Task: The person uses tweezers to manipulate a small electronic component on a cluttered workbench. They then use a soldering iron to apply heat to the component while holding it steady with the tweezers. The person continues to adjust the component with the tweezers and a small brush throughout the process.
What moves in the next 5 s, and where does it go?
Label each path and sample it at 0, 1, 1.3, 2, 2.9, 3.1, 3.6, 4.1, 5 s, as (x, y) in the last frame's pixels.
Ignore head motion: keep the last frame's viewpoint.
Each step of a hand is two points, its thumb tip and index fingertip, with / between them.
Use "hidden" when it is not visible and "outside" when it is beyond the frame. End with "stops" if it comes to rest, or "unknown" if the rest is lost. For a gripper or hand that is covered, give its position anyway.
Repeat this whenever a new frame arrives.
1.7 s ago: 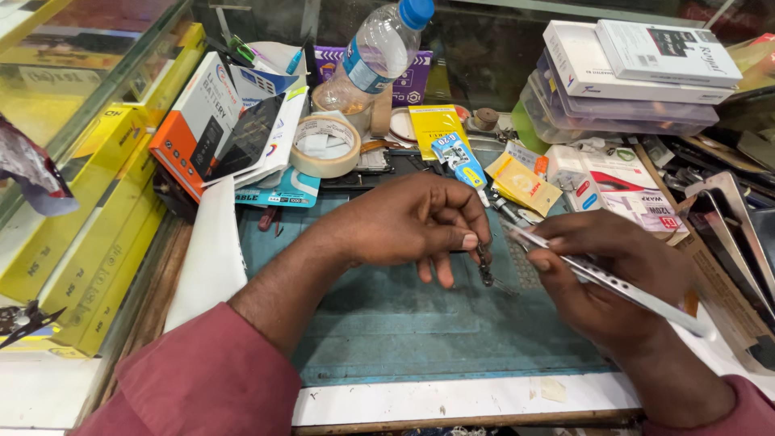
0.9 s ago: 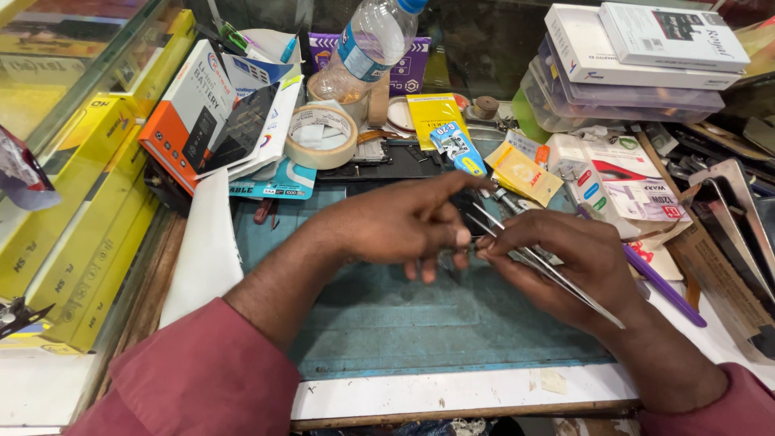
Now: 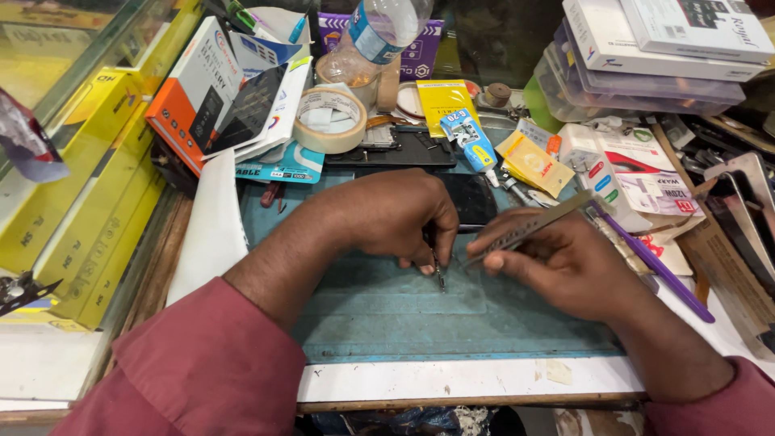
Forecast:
metal tweezers: (527, 230) (498, 256) (499, 219) (500, 238) (497, 252) (489, 246) (497, 224) (524, 222) (532, 222)
small circuit board: (438, 274) (442, 277) (442, 278) (445, 279) (456, 277) (456, 277) (462, 269) (456, 274) (459, 266)
left hand: (427, 273)/(437, 263) (431, 273)/(446, 267) (430, 276)/(436, 266) (432, 277)/(443, 265) (441, 278)/(449, 262) (444, 282)/(446, 262) (443, 269)/(453, 259) (437, 280)/(448, 267) (442, 275)/(457, 258)
right hand: (496, 264)/(480, 251) (475, 285)/(464, 279) (482, 258)/(467, 257) (475, 274)/(463, 267) (479, 281)/(467, 272) (478, 277)/(464, 265) (479, 263)/(467, 262) (495, 263)/(479, 260) (496, 263)/(489, 257)

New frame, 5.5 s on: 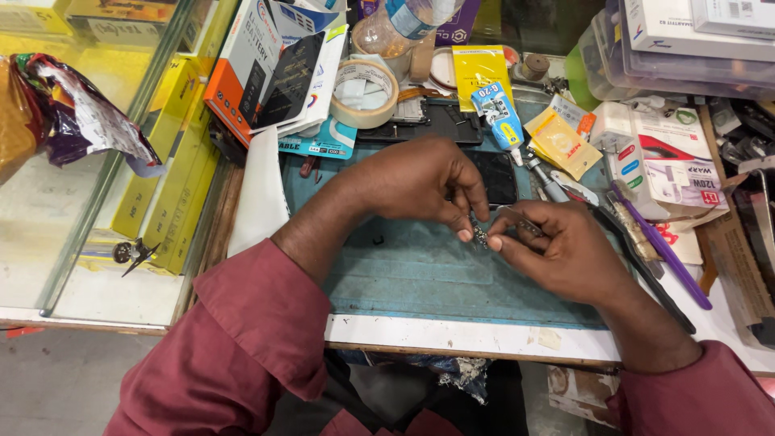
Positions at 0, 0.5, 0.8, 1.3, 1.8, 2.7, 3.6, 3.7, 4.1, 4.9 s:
metal tweezers: (523, 226) (517, 219) (500, 229) (497, 240) (491, 248) (525, 233) (537, 220) (538, 220) (539, 213) (527, 220)
small circuit board: (478, 233) (475, 231) (470, 245) (467, 250) (468, 254) (460, 251) stops
tiny black rubber cap: (378, 240) (378, 240) hidden hidden hidden (481, 235) (487, 222) (488, 220) (490, 221) (485, 229)
left hand: (466, 238)/(479, 218) (402, 224)/(404, 218) (379, 248)/(376, 209) (380, 243)/(383, 220) (373, 231)/(376, 208) (473, 232)/(473, 231) (482, 228)/(481, 222) stops
right hand: (500, 249)/(498, 243) (497, 247)/(497, 243) (492, 257)/(498, 258) (487, 261)/(496, 260) (481, 281)/(489, 256) (487, 252)/(494, 233) (497, 239)/(500, 216) (498, 239)/(499, 212) (501, 235)/(503, 214) (497, 240)/(502, 230)

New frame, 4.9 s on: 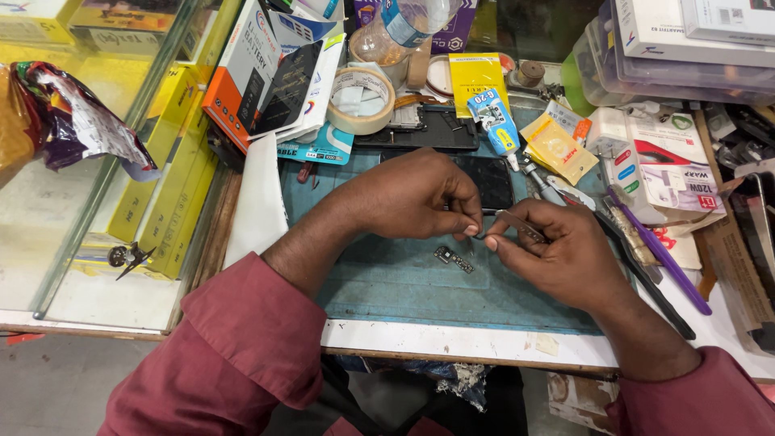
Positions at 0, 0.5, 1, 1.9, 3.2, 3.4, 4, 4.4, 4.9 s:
metal tweezers: (522, 226) (493, 240) (468, 252) (497, 226) (492, 233) (492, 235) (509, 224) (515, 220) (537, 223)
small circuit board: (454, 258) (456, 259) (449, 257) (465, 250) (463, 242) (465, 241) (469, 224) (472, 217) (481, 205)
left hand: (472, 235)/(470, 229) (444, 257)/(445, 236) (438, 270)/(443, 239) (444, 244)/(445, 237) (447, 241)/(445, 227) (451, 241)/(447, 224) (464, 243)/(462, 216) (468, 225)/(475, 213) (488, 229)/(494, 207)
right hand: (492, 247)/(496, 237) (478, 258)/(478, 251) (461, 265)/(465, 254) (480, 247)/(477, 250) (477, 250)/(476, 246) (476, 258)/(476, 247) (486, 244)/(495, 242) (486, 244)/(494, 232) (507, 226)/(510, 217)

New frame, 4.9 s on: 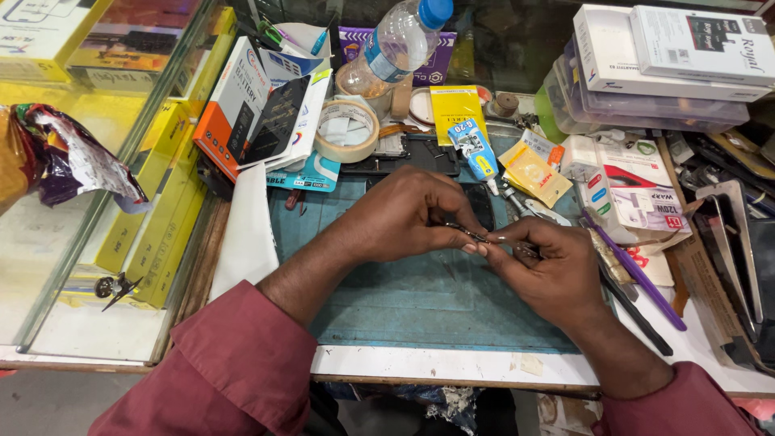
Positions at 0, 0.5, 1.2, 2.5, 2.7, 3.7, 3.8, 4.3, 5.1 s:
metal tweezers: (517, 247) (601, 191) (587, 234) (531, 273) (518, 268) (524, 268) stops
small circuit board: (465, 231) (461, 225) (459, 228) (459, 217) (459, 218) (457, 221) (455, 222) (459, 228) (459, 230)
left hand: (472, 253)/(476, 233) (464, 240)/(466, 224) (466, 242)/(466, 226) (463, 230)/(469, 216) (464, 231)/(469, 215) (467, 235)/(469, 221) (466, 239)/(469, 225) (464, 241)/(467, 229) (463, 243)/(462, 232)
right hand: (490, 250)/(493, 242) (559, 216)/(526, 209) (526, 238)/(525, 226) (477, 259)/(492, 249) (455, 278)/(465, 256) (521, 225)/(523, 206) (527, 226)/(528, 211) (515, 235)/(514, 227) (508, 239)/(509, 232)

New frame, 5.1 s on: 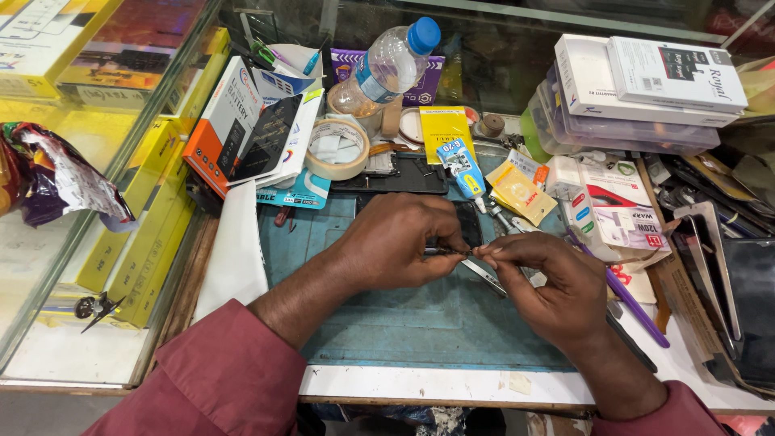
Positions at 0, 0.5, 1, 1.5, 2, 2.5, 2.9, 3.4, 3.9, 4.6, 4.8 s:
small circuit board: (451, 251) (452, 251) (460, 248) (458, 248) (455, 251) (459, 252) (468, 254) (466, 252) (459, 254) (471, 246) (471, 245)
left hand: (454, 263)/(454, 253) (459, 264)/(457, 251) (464, 260)/(461, 246) (461, 262)/(465, 247) (459, 264)/(459, 252) (462, 267)/(459, 253) (473, 266)/(464, 257) (469, 263)/(468, 252) (462, 266)/(461, 255) (472, 258)/(479, 241) (469, 260)/(483, 242)
right hand: (499, 260)/(500, 253) (496, 264)/(506, 264) (516, 262)/(528, 256) (511, 264)/(524, 261) (502, 267)/(517, 270) (502, 269)/(512, 267) (513, 264)/(530, 264) (516, 268)/(532, 263) (500, 273)/(513, 277) (515, 257)/(529, 253) (517, 256)/(529, 252)

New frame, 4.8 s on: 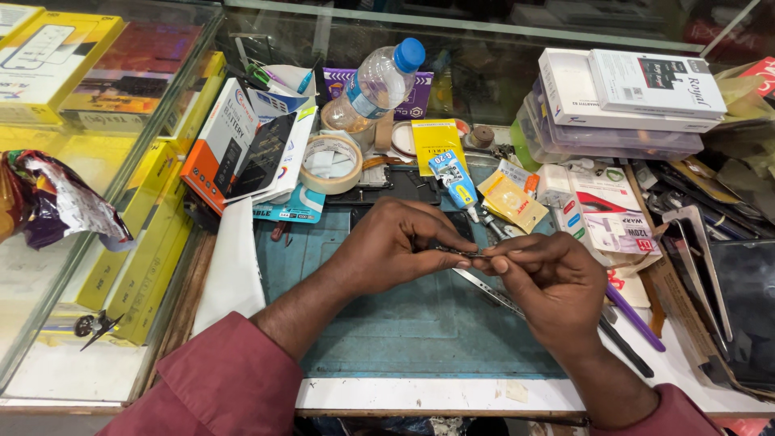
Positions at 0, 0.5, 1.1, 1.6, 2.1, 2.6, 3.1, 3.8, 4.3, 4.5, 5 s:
left hand: (459, 266)/(471, 248) (456, 265)/(466, 250) (460, 270)/(456, 260) (460, 263)/(466, 250) (457, 266)/(465, 252) (455, 270)/(462, 254) stops
right hand: (506, 261)/(516, 257) (502, 264)/(516, 258) (498, 268)/(514, 268) (509, 265)/(526, 261) (500, 269)/(517, 269) (494, 271)/(513, 271) (486, 280)/(506, 282) (504, 267)/(524, 266) (500, 270)/(521, 267) (498, 269)/(520, 270) (490, 274)/(510, 275)

